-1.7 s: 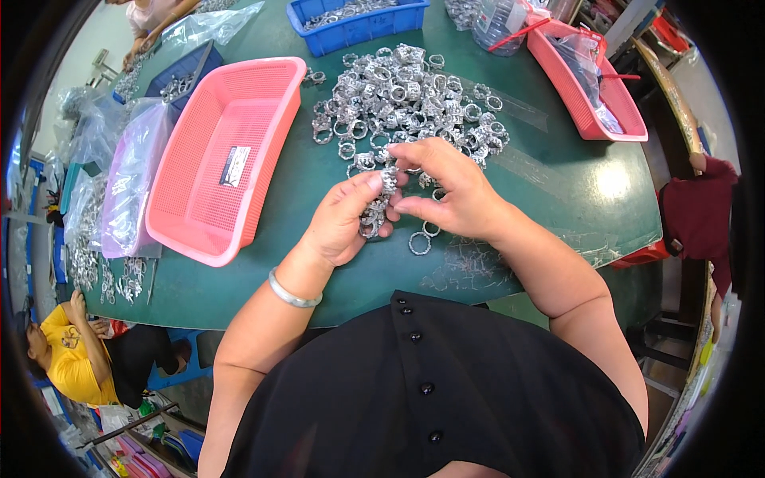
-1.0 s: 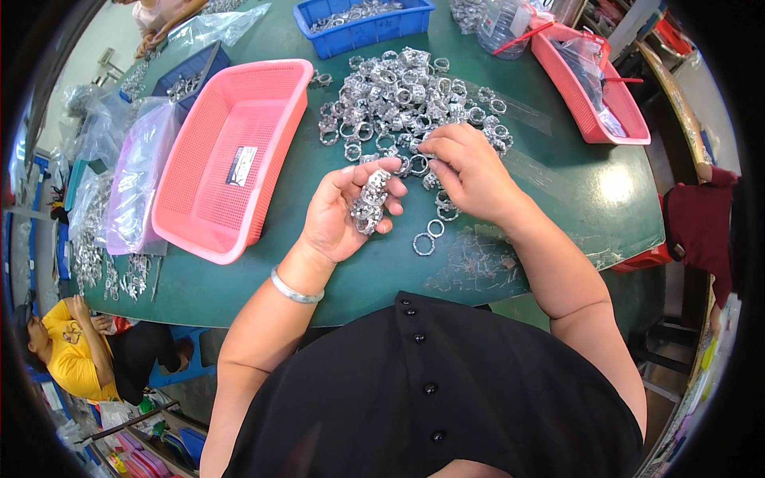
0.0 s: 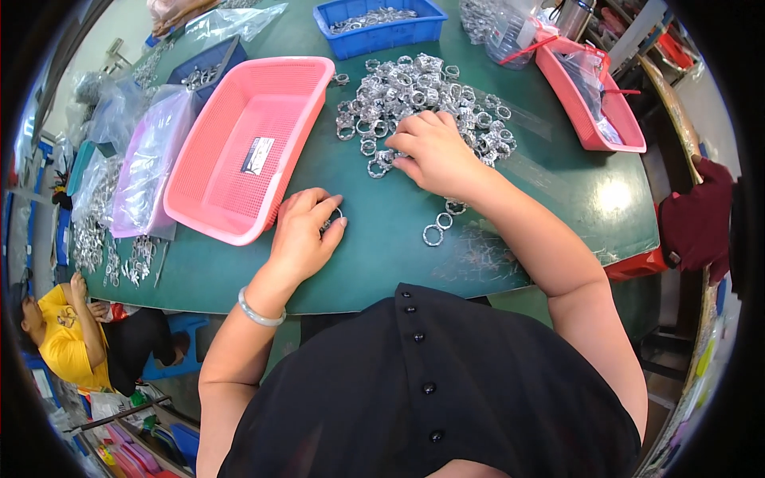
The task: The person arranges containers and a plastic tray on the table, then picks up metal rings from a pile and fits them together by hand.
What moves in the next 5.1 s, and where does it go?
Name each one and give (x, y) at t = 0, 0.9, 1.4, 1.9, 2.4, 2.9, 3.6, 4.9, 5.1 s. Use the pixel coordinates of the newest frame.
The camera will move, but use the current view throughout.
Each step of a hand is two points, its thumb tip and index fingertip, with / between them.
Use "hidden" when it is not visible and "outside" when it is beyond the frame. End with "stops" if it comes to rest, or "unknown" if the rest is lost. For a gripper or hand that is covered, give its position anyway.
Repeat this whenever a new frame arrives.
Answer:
bunch of silver metal rings: (330, 220) (300, 222) stops
left hand: (340, 223)/(340, 200) (377, 197)/(374, 177) (371, 190)/(377, 175) (363, 184)/(377, 179) (361, 180)/(375, 181) (359, 170)/(378, 179) (362, 174)/(384, 177) (358, 180)/(379, 172) (356, 180)/(379, 180)
right hand: (400, 162)/(395, 150) (391, 200)/(379, 166) (389, 197)/(383, 166) (388, 194)/(381, 165) (392, 185)/(385, 153) (391, 184)/(393, 163) (395, 185)/(393, 168) stops

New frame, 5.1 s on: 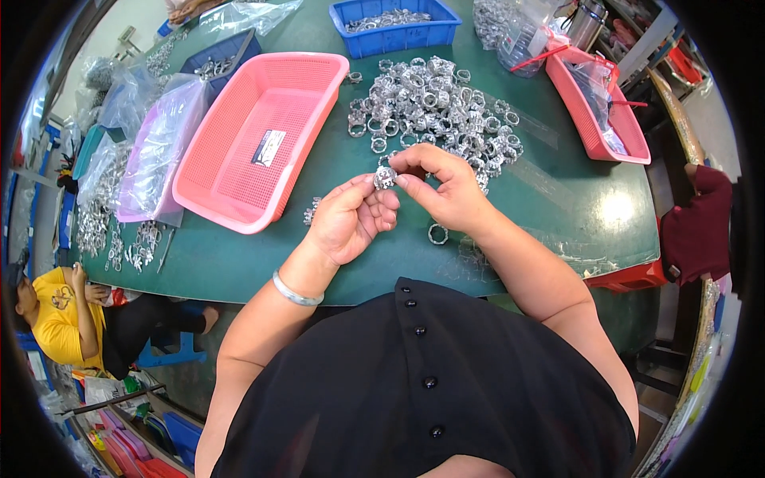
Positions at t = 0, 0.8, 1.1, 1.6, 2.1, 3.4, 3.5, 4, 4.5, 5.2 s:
silver metal ring: (385, 178) (360, 197) (363, 203) (372, 207) (372, 211) (369, 213) (368, 213) (366, 217) hidden hidden
silver metal ring: hidden hidden hidden (389, 179) (391, 186) (377, 192) (374, 191) hidden hidden hidden
silver metal ring: hidden (387, 164) (387, 164) (387, 164) (387, 164) (387, 164) (387, 164) (386, 166) (385, 180) (391, 181)
left hand: (365, 176)/(387, 177) (345, 172)/(374, 172) (365, 175)/(378, 174) (373, 173)/(390, 183) (375, 177)/(388, 187) (366, 186)/(386, 184) (361, 185)/(384, 181) (358, 188)/(372, 180) (388, 193)/(389, 186) (380, 195)/(372, 183)
right hand: (403, 181)/(397, 164) (410, 170)/(403, 153) (407, 169)/(402, 157) (397, 192)/(394, 166) (397, 197)/(395, 176) (398, 190)/(393, 153) (404, 171)/(397, 154) (402, 177)/(400, 172) (398, 195)/(385, 162) (402, 196)/(391, 149)

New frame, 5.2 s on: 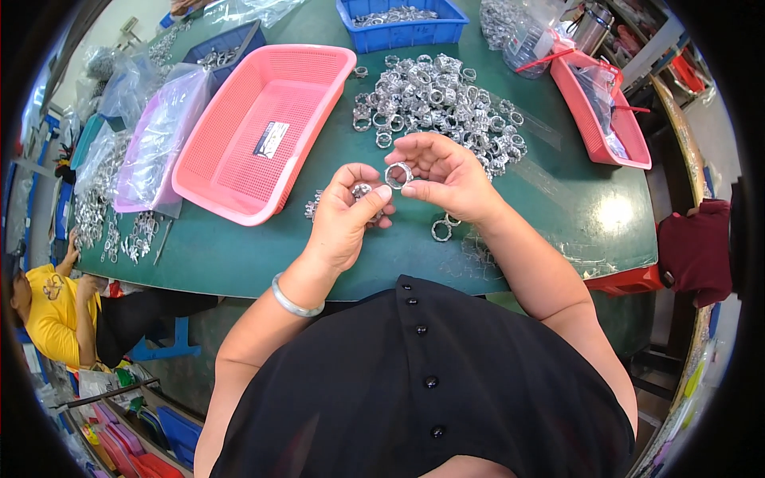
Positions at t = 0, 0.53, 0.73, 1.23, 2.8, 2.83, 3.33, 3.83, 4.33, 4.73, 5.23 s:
silver metal ring: (398, 176) (397, 174) (397, 174) (394, 177) (391, 175) (391, 175) (364, 185) hidden hidden hidden hidden
silver metal ring: hidden hidden hidden hidden hidden hidden hidden (413, 158) (393, 177) stops
left hand: (385, 189)/(377, 177) (378, 185)/(388, 183) (376, 181)/(387, 183) (375, 178)/(384, 179) (386, 183)/(389, 169) (386, 183)/(388, 168) (357, 178)/(365, 154) (375, 181)/(386, 180) (382, 177)/(393, 174) stops
right hand: (408, 191)/(397, 144) (409, 189)/(399, 140) (408, 190)/(398, 141) (407, 188)/(396, 153) (418, 176)/(405, 133) (420, 173)/(410, 127) (429, 165)/(429, 142) (414, 166)/(423, 147) (404, 191)/(400, 161) stops

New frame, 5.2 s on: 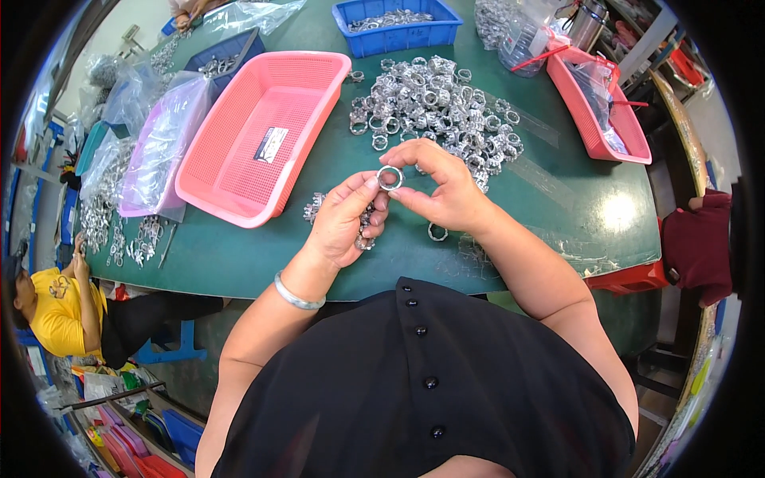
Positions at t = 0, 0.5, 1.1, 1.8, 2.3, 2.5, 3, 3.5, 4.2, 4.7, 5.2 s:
silver metal ring: (390, 178) (389, 180) (389, 181) (378, 205) (384, 180) (391, 176) (391, 172) (388, 172) stops
left hand: (372, 178)/(390, 180) (372, 177)/(387, 183) (371, 173)/(385, 187) (365, 176)/(373, 182) (353, 184)/(360, 176) (376, 185)/(385, 173) (376, 177)/(386, 173) (371, 174)/(379, 180) (369, 172)/(380, 180) stops
right hand: (400, 192)/(395, 164) (398, 194)/(395, 169) (398, 198)/(396, 172) (407, 182)/(400, 172) (395, 183)/(387, 185) (406, 175)/(392, 177) (406, 166)/(390, 173) (402, 169)/(389, 181) (403, 169)/(389, 184) (401, 173)/(391, 185) (399, 179)/(388, 179)

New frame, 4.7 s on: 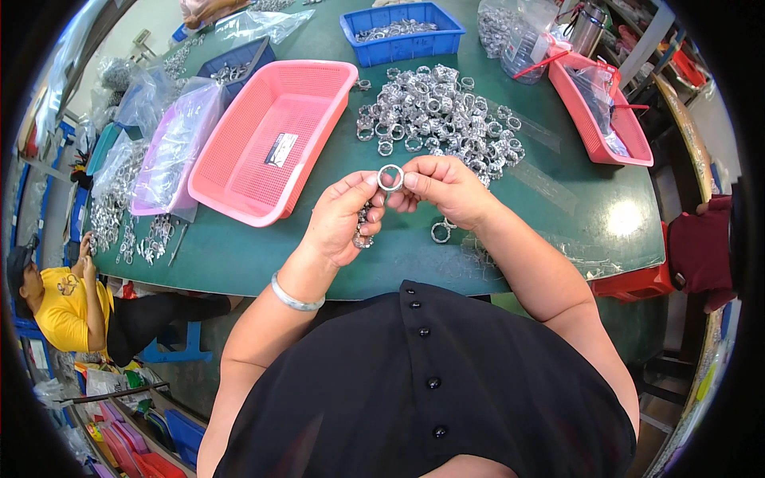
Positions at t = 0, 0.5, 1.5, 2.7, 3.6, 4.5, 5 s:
left hand: (372, 175)/(385, 182) (369, 177)/(382, 179) (388, 184)/(396, 180) (393, 187)/(392, 176) (391, 190)/(383, 176) (383, 190)/(375, 171) (382, 192)/(378, 173)

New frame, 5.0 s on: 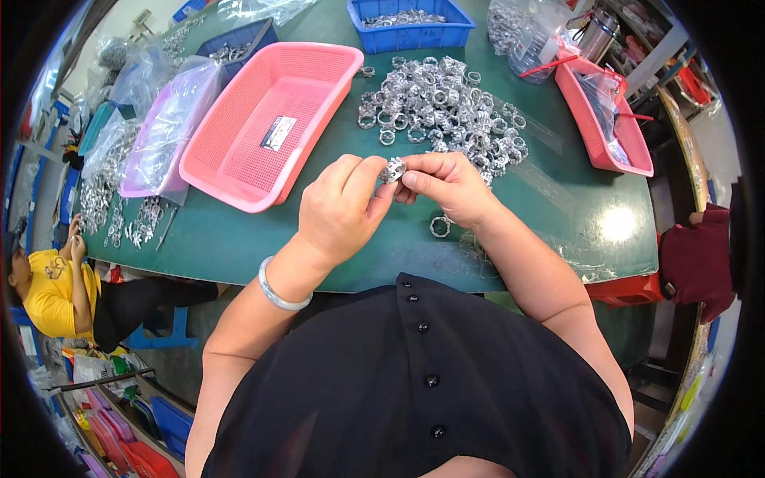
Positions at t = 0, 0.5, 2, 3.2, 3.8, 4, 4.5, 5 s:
silver metal ring: (393, 170) (392, 171) (359, 202) (358, 212) (358, 212) (358, 212) hidden hidden
silver metal ring: (386, 137) (386, 137) (386, 138) (395, 166) (380, 168) (367, 162) (367, 168) hidden
silver metal ring: hidden hidden hidden hidden hidden (428, 162) (426, 160) (403, 173)
left hand: (383, 181)/(380, 162) (384, 183)/(381, 164) (353, 214)/(352, 190) (387, 190)/(380, 173) (375, 176)/(381, 155) (354, 165)/(373, 153) (355, 170)/(372, 159) (387, 177)/(395, 176)
right hand: (405, 176)/(390, 170) (405, 176)/(391, 171) (401, 151)/(392, 134) (403, 177)/(395, 153) (407, 163)/(398, 150) (428, 154)/(425, 141) (431, 172)/(427, 150) (406, 190)/(404, 163)

